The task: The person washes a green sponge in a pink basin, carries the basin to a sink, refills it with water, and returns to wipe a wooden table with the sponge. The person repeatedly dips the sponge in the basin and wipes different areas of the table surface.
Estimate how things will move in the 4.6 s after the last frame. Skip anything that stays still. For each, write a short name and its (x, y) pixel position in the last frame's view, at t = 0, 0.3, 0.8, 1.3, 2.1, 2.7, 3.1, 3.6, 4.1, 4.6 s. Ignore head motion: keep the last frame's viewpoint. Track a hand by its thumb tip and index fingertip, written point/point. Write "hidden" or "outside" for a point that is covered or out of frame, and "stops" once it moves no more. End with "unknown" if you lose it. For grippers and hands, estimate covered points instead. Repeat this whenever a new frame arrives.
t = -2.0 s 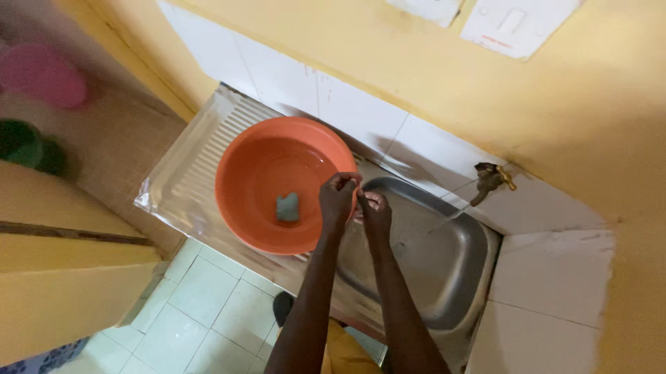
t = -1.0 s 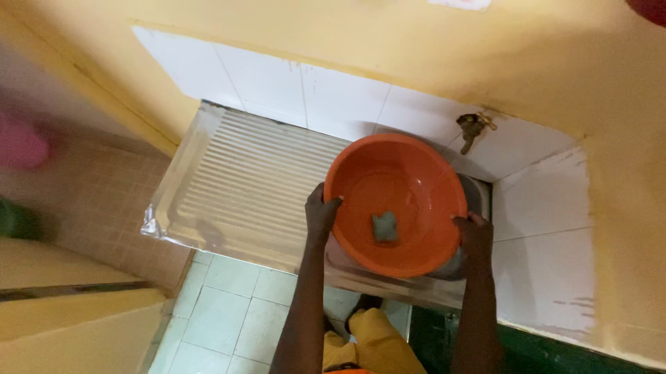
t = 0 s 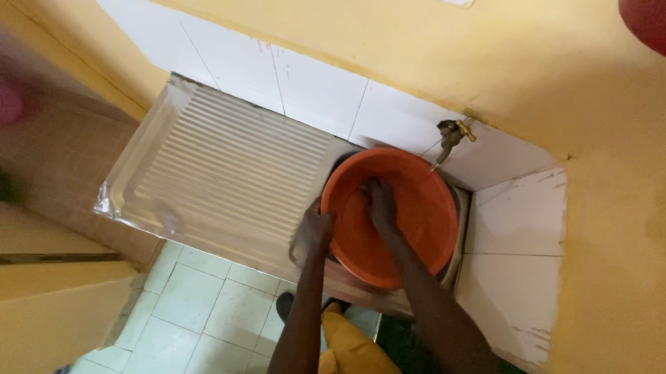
orange-pink plastic basin: (389, 217) (382, 220) (395, 219) (375, 210) (357, 209) (364, 212) (366, 214) (365, 215) (373, 223) (360, 210)
green sponge: (367, 189) (391, 222) (355, 175) (380, 219) (382, 204) (336, 194) (330, 204) (372, 225) (351, 172) (354, 239)
left hand: (333, 212)/(330, 193) (332, 213)/(333, 192) (341, 206)/(336, 196) (325, 209)/(324, 181) (312, 211)/(307, 184) (316, 216)/(311, 192) (317, 207)/(313, 190) (323, 212)/(320, 183) (330, 212)/(320, 193) (314, 213)/(307, 187)
right hand: (375, 192)/(373, 185) (394, 213)/(393, 207) (353, 177)/(359, 168) (376, 215)/(382, 216) (386, 207)/(388, 207) (357, 191)/(350, 191) (343, 209)/(338, 210) (373, 229)/(378, 222) (347, 173)/(356, 162) (362, 226)/(358, 221)

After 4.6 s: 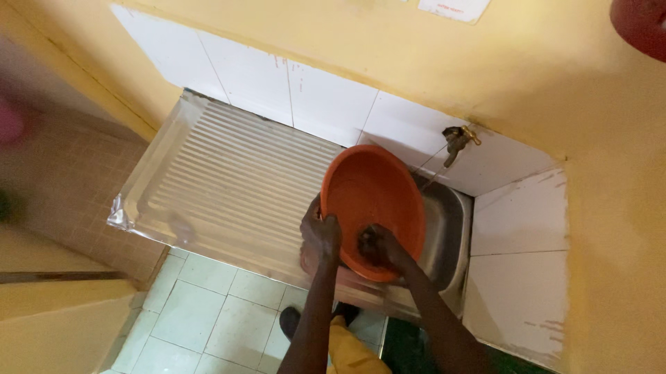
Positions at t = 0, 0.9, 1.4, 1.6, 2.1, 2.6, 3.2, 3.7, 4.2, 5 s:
orange-pink plastic basin: (373, 213) (387, 225) (390, 226) (388, 225) (385, 225) (385, 225) (432, 233) (446, 235) (399, 225) (391, 212)
green sponge: (367, 241) (411, 191) (409, 192) (406, 192) hidden hidden hidden (527, 222) (468, 215) hidden
left hand: (328, 217)/(320, 193) (337, 230)/(331, 210) (342, 230)/(334, 210) (340, 232)/(332, 211) (333, 229)/(329, 205) (330, 229)/(322, 212) (354, 216)/(358, 217) (393, 226)/(396, 231) (354, 225)/(349, 227) (325, 184)/(321, 197)
right hand: (370, 232)/(366, 227) (406, 177)/(400, 175) (411, 185)/(404, 173) (409, 180)/(401, 179) (414, 184)/(410, 195) (443, 217)/(461, 218) (490, 227)/(505, 226) (493, 218)/(513, 226) (460, 178)/(464, 181) (472, 213)/(468, 215)

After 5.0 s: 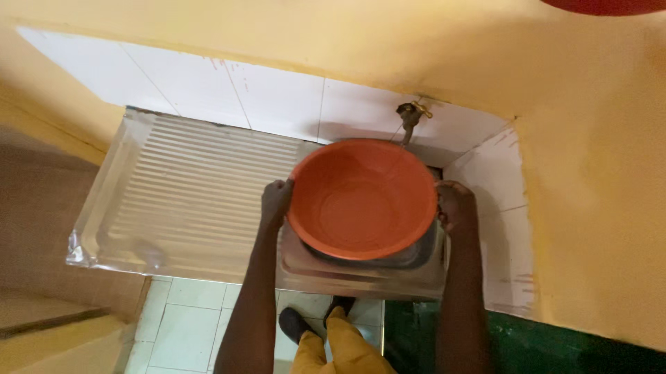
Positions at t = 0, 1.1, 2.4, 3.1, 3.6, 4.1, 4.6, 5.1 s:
orange-pink plastic basin: (362, 198) (272, 182) (249, 193) (235, 188) (220, 188) (220, 188) (227, 184) (255, 191)
green sponge: hidden hidden (357, 182) hidden hidden hidden (361, 218) (414, 203)
left hand: (293, 182)/(292, 195) (228, 202)/(214, 214) (209, 235)/(201, 243) (207, 234)/(196, 240) (209, 214)/(198, 208) (210, 222)/(198, 218) (207, 233)/(181, 245) (213, 227)/(215, 240)
right hand: (439, 186)/(435, 188) (379, 154)/(375, 163) (354, 170)/(348, 172) (420, 145)/(425, 143) (413, 116)/(428, 115) (413, 130)/(431, 137) (362, 204)/(363, 205) (421, 180)/(416, 184)

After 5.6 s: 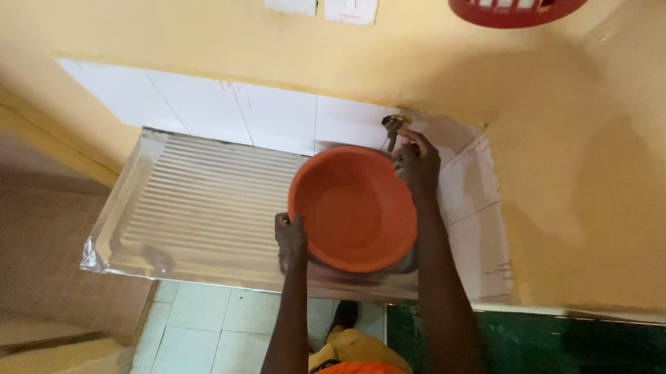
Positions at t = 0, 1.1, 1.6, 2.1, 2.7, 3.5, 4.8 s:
orange-pink plastic basin: (354, 209) (372, 212) (373, 212) (376, 215) (382, 213) (372, 215) (370, 217)
green sponge: (403, 161) hidden hidden hidden hidden hidden (379, 182)
left hand: (301, 213)/(292, 221) (319, 205)/(313, 198) (320, 207)/(314, 200) (320, 209)/(313, 201) (327, 208)/(319, 199) (319, 211)/(311, 202) (317, 219)/(308, 213)
right hand: (404, 141)/(399, 134) (407, 115)/(405, 131) (397, 118)/(395, 118) (400, 115)/(396, 113) (397, 123)/(392, 117) (406, 118)/(401, 114) (381, 171)/(381, 170)

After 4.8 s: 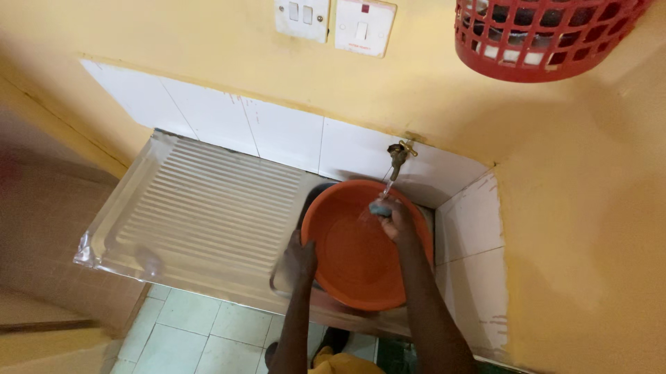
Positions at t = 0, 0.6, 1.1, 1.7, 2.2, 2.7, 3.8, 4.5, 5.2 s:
green sponge: (380, 209) (377, 202) (377, 200) (377, 206) (384, 202) (384, 208) (407, 196) (422, 158) hidden
right hand: (383, 198)/(383, 197) (375, 196)/(374, 200) (376, 196)/(370, 200) (371, 209)/(370, 204) (369, 202)/(378, 205) (375, 200)/(375, 202) (410, 173)/(402, 178) (403, 145)/(419, 154) (408, 138)/(414, 149)

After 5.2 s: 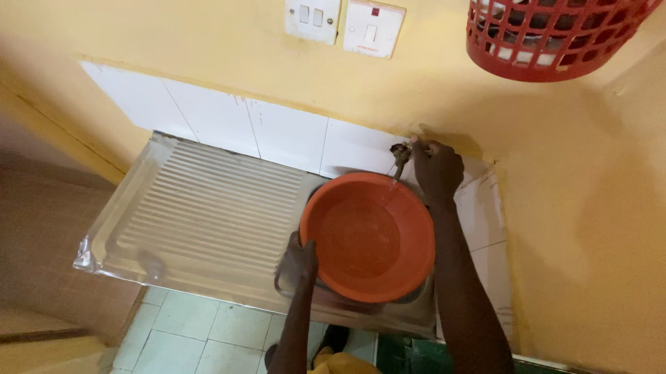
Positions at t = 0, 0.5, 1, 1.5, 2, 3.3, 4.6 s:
orange-pink plastic basin: (367, 237) (365, 238) (364, 238) (365, 237) (367, 243) (308, 242) (234, 235)
green sponge: hidden hidden hidden hidden hidden (319, 225) (306, 207)
left hand: (312, 241)/(302, 232) (309, 245)/(298, 237) (307, 248)/(297, 241) (308, 246)/(296, 238) (312, 245)/(301, 235) (245, 256)/(242, 258) (171, 268)/(164, 270)
right hand: (413, 138)/(418, 149) (405, 142)/(406, 146) (407, 143)/(407, 148) (410, 154)/(411, 144) (411, 156)/(410, 155) (314, 214)/(309, 218) (293, 208)/(303, 202)

